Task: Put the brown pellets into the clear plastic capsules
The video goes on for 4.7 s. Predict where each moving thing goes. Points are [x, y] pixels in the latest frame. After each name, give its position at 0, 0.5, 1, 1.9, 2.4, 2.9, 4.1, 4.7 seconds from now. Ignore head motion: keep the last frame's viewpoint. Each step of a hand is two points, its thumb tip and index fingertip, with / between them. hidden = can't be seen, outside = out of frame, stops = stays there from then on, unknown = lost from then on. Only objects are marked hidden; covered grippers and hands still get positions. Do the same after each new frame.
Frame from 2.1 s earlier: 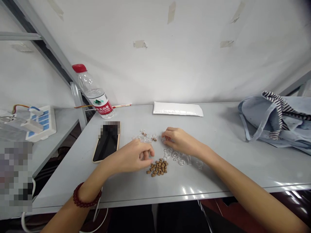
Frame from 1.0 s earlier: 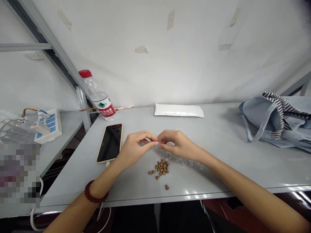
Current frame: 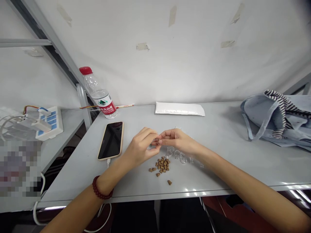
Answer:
clear plastic capsule: hidden hidden hidden [172, 132] [170, 128] [161, 137] [162, 149] [158, 143]
brown pellet: hidden [150, 170] [150, 170] [153, 157] [156, 145] [159, 140] [162, 149] hidden
left hand: [157, 141]/[161, 141] [154, 144]/[159, 141] [151, 175]/[151, 166] [153, 157]/[152, 160] [157, 147]/[155, 148] [161, 142]/[158, 141] [168, 153]/[166, 147] [162, 148]/[163, 139]
right hand: [157, 143]/[156, 143] [174, 126]/[173, 127] [173, 132]/[170, 129] [172, 134]/[172, 130] [170, 130]/[172, 128] [161, 135]/[162, 136] [161, 147]/[167, 156] [175, 128]/[173, 127]

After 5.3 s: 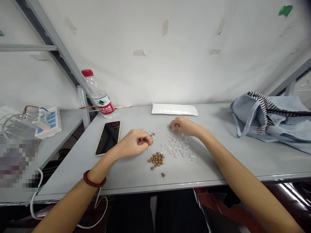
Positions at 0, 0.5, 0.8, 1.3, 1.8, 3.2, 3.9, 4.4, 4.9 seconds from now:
clear plastic capsule: [171, 127] [168, 122] [157, 132] [154, 133] [154, 135] [155, 139] [154, 139] [154, 139] hidden
brown pellet: hidden [151, 160] [154, 148] [154, 137] [155, 137] [156, 141] [155, 141] [154, 149] [154, 149]
left hand: [146, 143]/[151, 147] [150, 163]/[149, 161] [153, 149]/[152, 150] [152, 137]/[151, 138] [154, 139]/[153, 140] [158, 142]/[159, 133] [157, 141]/[157, 136] [155, 144]/[157, 136] [150, 138]/[157, 136]
right hand: [174, 128]/[171, 128] [170, 121]/[168, 124] [158, 133]/[156, 133] [154, 130]/[155, 134] [154, 133]/[153, 137] [152, 137]/[153, 142] [151, 136]/[155, 146] [164, 128]/[164, 130] [165, 149]/[163, 145]

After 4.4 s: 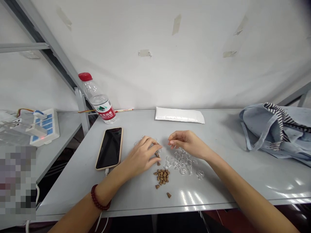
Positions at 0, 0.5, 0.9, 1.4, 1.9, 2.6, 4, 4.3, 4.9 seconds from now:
brown pellet: [169, 195] [169, 195] [169, 195] [169, 195] [169, 195] [169, 195] [169, 195] [169, 195] [162, 166]
brown pellet: [158, 164] [158, 164] [161, 165] [159, 151] [158, 150] hidden hidden hidden hidden
clear plastic capsule: hidden [168, 159] [167, 156] [161, 152] [158, 151] [158, 152] hidden hidden hidden
clear plastic capsule: hidden hidden hidden hidden hidden [166, 164] [166, 164] [166, 165] [165, 157]
left hand: [160, 158]/[163, 149] [155, 152]/[162, 150] [160, 165]/[164, 168] [157, 151]/[160, 153] [156, 149]/[158, 154] [156, 154]/[158, 152] [159, 166]/[164, 169] [153, 180]/[156, 180] [164, 197]/[162, 202]
right hand: [170, 141]/[170, 143] [171, 165]/[168, 160] [171, 158]/[167, 158] [164, 153]/[161, 152] [158, 155]/[156, 153] [164, 143]/[163, 144] [182, 137]/[181, 138] [173, 167]/[164, 166] [171, 160]/[167, 166]

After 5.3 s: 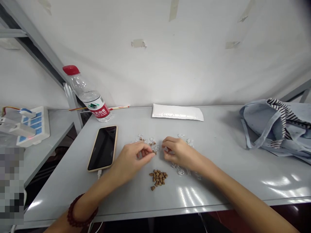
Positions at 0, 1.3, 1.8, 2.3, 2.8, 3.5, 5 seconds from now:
clear plastic capsule: [163, 150] [157, 152] [155, 155] [146, 143] hidden hidden hidden
clear plastic capsule: hidden hidden hidden hidden [178, 133] [168, 137] [153, 143]
brown pellet: hidden hidden hidden hidden [152, 175] [152, 150] hidden
left hand: [154, 153]/[152, 156] [159, 157]/[159, 147] [157, 155]/[158, 150] [146, 143]/[148, 141] [151, 180]/[152, 177] [153, 153]/[152, 152] [154, 165]/[152, 153]
right hand: [167, 152]/[163, 154] [157, 152]/[155, 154] [153, 153]/[150, 154] [183, 132]/[180, 128] [181, 133]/[176, 133] [170, 139]/[166, 135] [163, 143]/[160, 140]

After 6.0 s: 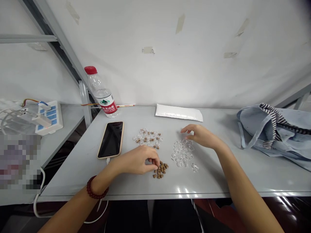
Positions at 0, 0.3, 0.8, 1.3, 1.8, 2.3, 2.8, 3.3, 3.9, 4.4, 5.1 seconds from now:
clear plastic capsule: hidden [188, 137] [187, 135] [163, 145] [161, 147] [160, 142] [160, 139] hidden hidden hidden hidden
brown pellet: [158, 166] [157, 167] [158, 158] [160, 145] [160, 146] [160, 142] [160, 139] hidden hidden hidden hidden
clear plastic capsule: hidden hidden hidden hidden hidden hidden hidden hidden [181, 135] [182, 137] [164, 141]
brown pellet: hidden hidden hidden hidden hidden hidden hidden [156, 152] [155, 153] [155, 153] [158, 139]
left hand: [155, 166]/[160, 169] [152, 167]/[158, 170] [156, 160]/[158, 161] [158, 147]/[161, 146] [158, 146]/[162, 148] [160, 147]/[163, 136] [157, 145]/[160, 141] [155, 148]/[154, 151] [154, 154]/[155, 157] [154, 154]/[154, 156] [157, 141]/[157, 139]
right hand: [186, 137]/[181, 134] [191, 138]/[186, 136] [188, 136]/[187, 136] [168, 150]/[162, 147] [164, 150]/[161, 146] [160, 142]/[160, 140] [163, 137]/[163, 137] [180, 136]/[179, 131] [184, 136]/[180, 134] [186, 139]/[181, 137] [165, 145]/[165, 142]

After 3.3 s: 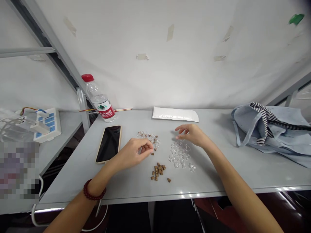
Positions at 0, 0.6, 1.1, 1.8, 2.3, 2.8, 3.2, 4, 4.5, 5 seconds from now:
clear plastic capsule: hidden [178, 136] [179, 138] [160, 142] [156, 144] [157, 147] [155, 152] hidden hidden hidden
brown pellet: [153, 153] [153, 155] [153, 154] [154, 140] [155, 141] [157, 147] [155, 153] hidden hidden hidden
brown pellet: hidden hidden hidden hidden hidden hidden hidden hidden [155, 174] [155, 164]
left hand: [152, 150]/[151, 153] [152, 156]/[152, 159] [151, 156]/[152, 158] [154, 142]/[153, 141] [153, 144]/[156, 142] [157, 151]/[160, 142] [155, 151]/[154, 150] [152, 166]/[154, 168] [153, 176]/[152, 176] [154, 164]/[151, 165]
right hand: [176, 137]/[175, 132] [180, 137]/[176, 135] [183, 140]/[178, 138] [161, 146]/[161, 143] [157, 147]/[157, 144] [157, 148]/[160, 145] [157, 155]/[160, 150] [177, 150]/[173, 148] [183, 142]/[180, 138] [180, 144]/[177, 143]

